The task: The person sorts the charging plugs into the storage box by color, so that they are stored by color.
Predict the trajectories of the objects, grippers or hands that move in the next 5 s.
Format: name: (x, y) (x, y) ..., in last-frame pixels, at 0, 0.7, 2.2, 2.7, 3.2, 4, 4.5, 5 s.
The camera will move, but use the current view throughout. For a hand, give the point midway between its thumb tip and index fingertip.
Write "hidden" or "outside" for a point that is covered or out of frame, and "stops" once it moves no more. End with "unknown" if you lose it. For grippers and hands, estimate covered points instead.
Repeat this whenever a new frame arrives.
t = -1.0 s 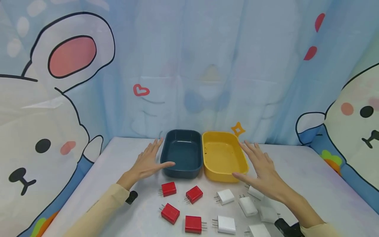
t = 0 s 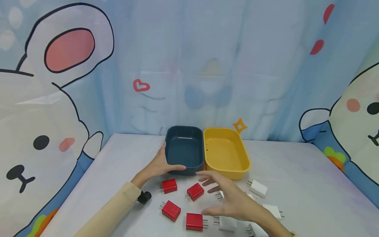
red charging plug: (194, 222) (194, 221) (195, 221) (195, 217) (202, 158) (189, 156) (189, 160) (189, 160)
right hand: (208, 188) (202, 219) (201, 219) (202, 215) (210, 159) (198, 155) stops

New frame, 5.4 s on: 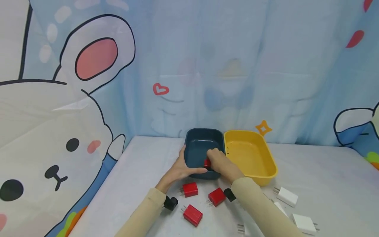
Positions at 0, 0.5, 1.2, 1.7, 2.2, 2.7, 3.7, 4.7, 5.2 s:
red charging plug: (217, 197) (217, 197) (217, 197) (216, 197) (216, 196) (218, 198) (214, 154) (197, 159) (195, 160)
right hand: (219, 162) (221, 156) (224, 183) (223, 196) (223, 196) (225, 197) (222, 155) (205, 159) (205, 160)

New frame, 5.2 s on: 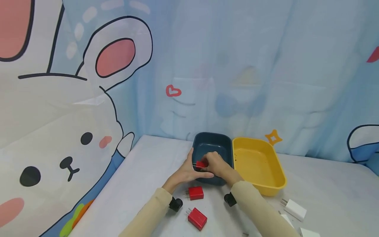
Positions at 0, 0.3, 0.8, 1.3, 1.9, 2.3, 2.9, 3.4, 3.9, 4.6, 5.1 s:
red charging plug: (197, 219) (197, 219) (197, 219) (197, 219) (196, 216) (197, 217) (196, 218) (197, 218) (201, 221) (216, 162) (211, 156)
right hand: (211, 165) (212, 164) (212, 161) (205, 178) (202, 214) (204, 217) (204, 217) (205, 218) (207, 220) (223, 162) (219, 155)

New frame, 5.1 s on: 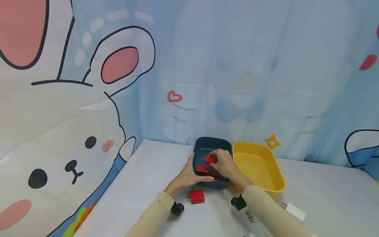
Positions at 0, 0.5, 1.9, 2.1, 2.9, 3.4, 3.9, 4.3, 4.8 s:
right hand: (219, 159) (216, 158) (215, 159) (216, 157) (208, 195) (207, 198) stops

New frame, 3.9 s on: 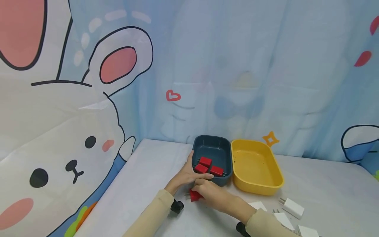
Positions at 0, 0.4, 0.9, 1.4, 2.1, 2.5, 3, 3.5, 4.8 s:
red charging plug: (197, 195) (197, 196) (198, 198) (218, 169) (222, 154) (222, 157) (219, 161) stops
right hand: (206, 194) (207, 196) (206, 197) (226, 170) (230, 155) (231, 157) (228, 163) (228, 164) (256, 222)

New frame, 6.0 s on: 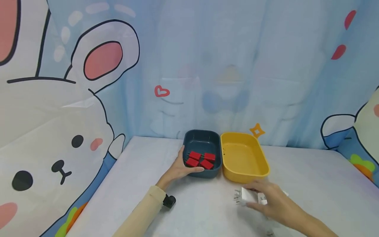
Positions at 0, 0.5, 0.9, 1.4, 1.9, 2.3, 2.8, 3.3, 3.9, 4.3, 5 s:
white charging plug: (250, 197) (243, 159) (237, 165) (234, 166) stops
white charging plug: (246, 198) (246, 198) (246, 198) (246, 198) (246, 198) (246, 198) (246, 198) (245, 198) (245, 199) (246, 201) (250, 153)
right hand: (251, 195) (248, 160) (243, 164) (240, 166) (245, 161) (249, 172) (252, 196) (251, 198) (250, 199) (251, 201) (254, 154)

